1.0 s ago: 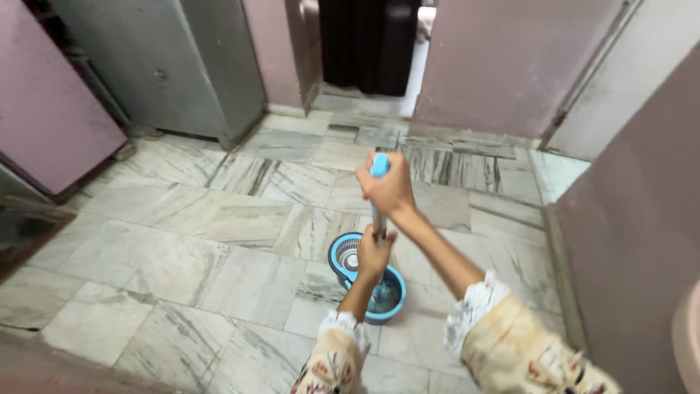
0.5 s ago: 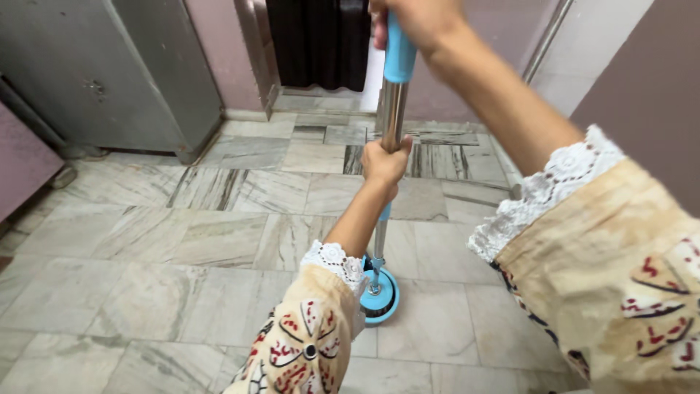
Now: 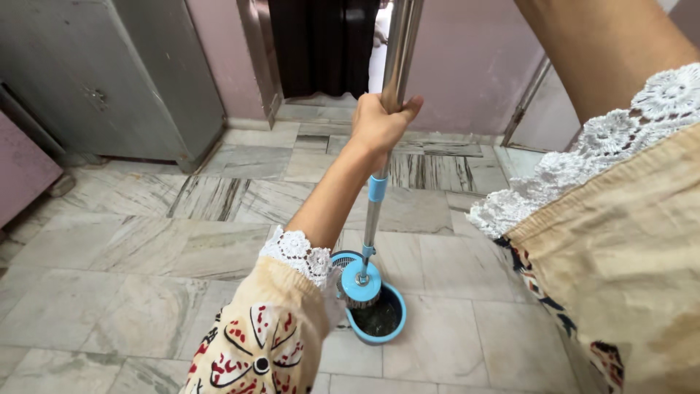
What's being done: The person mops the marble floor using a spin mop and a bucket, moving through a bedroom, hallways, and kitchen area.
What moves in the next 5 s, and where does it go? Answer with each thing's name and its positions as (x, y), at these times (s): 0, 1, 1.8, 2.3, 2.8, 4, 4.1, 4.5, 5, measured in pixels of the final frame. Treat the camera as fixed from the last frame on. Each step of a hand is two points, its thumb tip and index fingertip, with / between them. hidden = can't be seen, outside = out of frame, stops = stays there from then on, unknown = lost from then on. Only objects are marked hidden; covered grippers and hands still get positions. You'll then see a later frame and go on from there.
blue spin mop with steel handle: (377, 186) (368, 145) (343, 167) (370, 129) hidden (350, 179) (344, 162) (342, 172) (338, 185)
left hand: (421, 99)/(405, 121) (379, 1)/(369, 31) (364, 103)/(353, 97) (387, 85)/(374, 78) (414, 163)/(398, 150) (365, 77)/(350, 59) (364, 35)/(344, 22) (370, 134)/(357, 132) (346, 171)/(332, 167)
right hand: outside (352, 24)/(353, 42) (332, 111)/(331, 98) (356, 91)/(354, 80) (377, 166)/(377, 158) (323, 88)/(327, 73) (320, 64)/(324, 47) (337, 159)/(337, 142) (290, 107)/(300, 119)

